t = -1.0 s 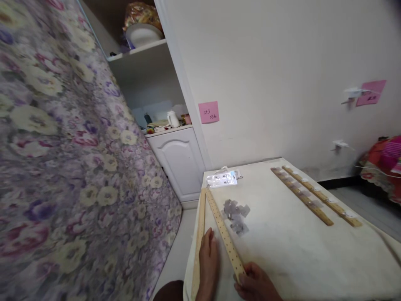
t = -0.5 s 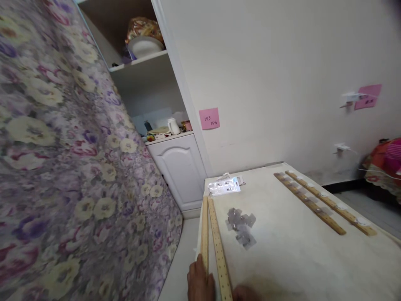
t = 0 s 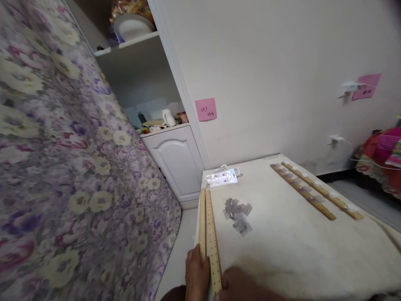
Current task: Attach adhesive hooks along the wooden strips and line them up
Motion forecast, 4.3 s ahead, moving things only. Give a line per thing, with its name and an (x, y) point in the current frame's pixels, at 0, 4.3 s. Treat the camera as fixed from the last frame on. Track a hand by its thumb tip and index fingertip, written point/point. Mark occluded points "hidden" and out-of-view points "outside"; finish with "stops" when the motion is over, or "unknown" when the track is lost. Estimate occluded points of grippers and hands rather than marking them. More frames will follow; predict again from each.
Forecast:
wooden strip with adhesive hooks: (301, 191) (294, 196)
left hand: (203, 258)/(199, 245) (263, 247)/(255, 237)

